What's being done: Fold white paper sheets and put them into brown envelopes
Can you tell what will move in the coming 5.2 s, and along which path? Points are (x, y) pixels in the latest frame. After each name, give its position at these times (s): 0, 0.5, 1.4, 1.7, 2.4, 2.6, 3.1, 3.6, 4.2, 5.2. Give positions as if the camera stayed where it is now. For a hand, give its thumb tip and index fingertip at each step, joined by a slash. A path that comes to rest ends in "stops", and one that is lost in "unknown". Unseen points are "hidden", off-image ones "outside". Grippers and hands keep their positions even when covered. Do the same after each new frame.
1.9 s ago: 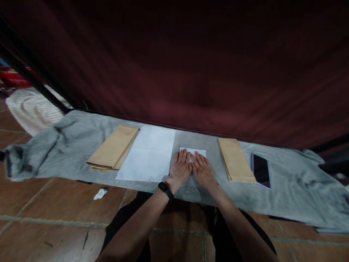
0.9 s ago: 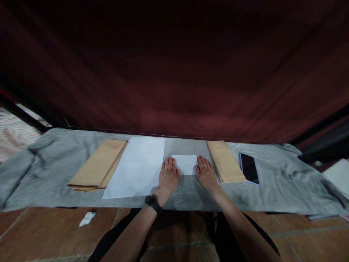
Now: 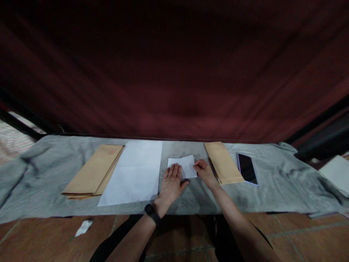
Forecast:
folded white paper: (182, 167) (178, 156) (182, 172) (182, 171) (182, 172) (182, 172) (182, 172) (182, 172) (182, 172) (184, 167)
left hand: (186, 181)/(180, 167) (177, 164)/(179, 166) (169, 176)/(167, 164) (171, 174)/(172, 165) (184, 180)/(181, 167) (181, 180)/(180, 168) (180, 180)/(180, 168) (177, 179)/(175, 167) (176, 179)/(173, 168) (181, 184)/(185, 172)
right hand: (194, 165)/(194, 165) (193, 162)/(192, 157) (195, 167)/(193, 160) (182, 179)/(180, 168) (192, 178)/(191, 166) (195, 178)/(194, 166) (187, 180)/(185, 168) (190, 175)/(191, 164) (191, 168)/(188, 161) (189, 176)/(187, 172)

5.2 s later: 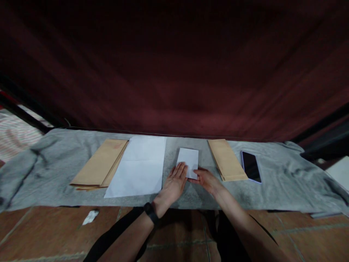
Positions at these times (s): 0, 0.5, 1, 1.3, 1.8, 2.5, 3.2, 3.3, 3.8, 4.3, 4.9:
folded white paper: (188, 163) (191, 166) (189, 165) (188, 167) (186, 171) stops
left hand: (185, 179)/(189, 168) (175, 177)/(187, 167) (176, 167)/(174, 159) (175, 167)/(173, 159) (172, 172)/(178, 161) (179, 175)/(182, 165) (181, 176)/(176, 164) (181, 176)/(175, 164) (180, 176)/(177, 165) (179, 174)/(176, 164) (178, 182)/(181, 173)
right hand: (193, 172)/(191, 168) (198, 167)/(199, 165) (194, 173)/(196, 172) (194, 174)/(195, 173) (192, 174)/(186, 174) (185, 174)/(182, 164) (193, 173)/(195, 162) (194, 173)/(196, 162) (189, 175)/(187, 165) (193, 174)/(194, 163) (193, 182)/(191, 170)

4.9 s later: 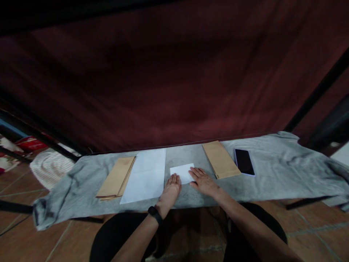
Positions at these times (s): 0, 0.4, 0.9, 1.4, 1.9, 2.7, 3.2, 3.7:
left hand: (178, 185)/(180, 177) (176, 184)/(180, 177) (173, 173)/(172, 168) (176, 176)/(172, 171) (173, 177)/(173, 172) (174, 182)/(176, 173) (180, 187)/(186, 177) (188, 193)/(188, 180)
right hand: (191, 184)/(189, 173) (191, 183)/(188, 173) (194, 167)/(193, 170) (195, 173)/(195, 162) (194, 172)/(193, 166) (194, 177)/(191, 176) (195, 177)/(191, 176) (193, 179)/(189, 171)

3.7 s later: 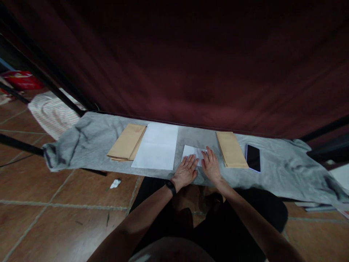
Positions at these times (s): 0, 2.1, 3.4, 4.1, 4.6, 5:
folded white paper: (194, 156) (195, 156) (200, 147) (200, 147) (200, 147) (199, 155)
brown envelope: (127, 141) (105, 152) hidden (188, 159) (185, 163) (170, 162)
left hand: (196, 172)/(198, 161) (101, 153)/(97, 157) (195, 175)/(192, 175) (187, 171)/(193, 152) (190, 173)/(194, 152) (174, 169)/(177, 150)
right hand: (203, 162)/(200, 153) (207, 156)/(207, 151) unknown

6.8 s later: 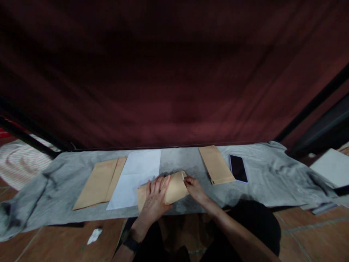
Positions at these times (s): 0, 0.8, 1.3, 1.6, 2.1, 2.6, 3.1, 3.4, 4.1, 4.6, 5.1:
brown envelope: (162, 191) (170, 174) (174, 169) (177, 166) (178, 174) (178, 175) (178, 175) (178, 175) (178, 175) (178, 171) (216, 160)
left hand: (168, 202)/(169, 177) (167, 188)/(164, 172) (187, 187)/(182, 185) (184, 187)/(180, 185) (170, 190)/(171, 184) (182, 168)/(182, 160) (176, 201)/(179, 190) (173, 192)/(176, 192) (171, 191)/(169, 180) (179, 182)/(174, 174) (179, 193)/(181, 191)
right hand: (182, 181)/(180, 186) (189, 179)/(189, 179) unknown

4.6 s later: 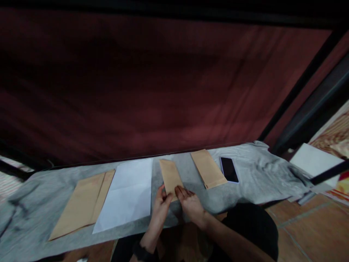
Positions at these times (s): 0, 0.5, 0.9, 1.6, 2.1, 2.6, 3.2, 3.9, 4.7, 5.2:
brown envelope: (171, 179) (208, 164) (207, 162) (209, 168) (208, 169) (203, 172) stops
white paper sheet: (127, 193) (127, 193) (127, 193) (127, 193) (127, 193) (127, 193) (128, 192) (142, 196) (169, 193) (169, 192)
left hand: (172, 191)/(167, 183) (173, 203)/(175, 200) (174, 206)/(178, 203) (169, 211)/(173, 207) (183, 200)/(185, 194) (198, 184)/(198, 177) (154, 204)/(144, 194) (149, 221)/(157, 208) (160, 228)/(168, 216) (172, 240)/(173, 207)
right hand: (181, 198)/(176, 188) (198, 190)/(197, 198) (203, 175)/(205, 166) (217, 188)/(208, 181) (212, 170)/(216, 168) (211, 170)/(212, 167) (185, 192)/(179, 185) (187, 187)/(185, 174) (189, 204)/(177, 202) (193, 203)/(178, 201)

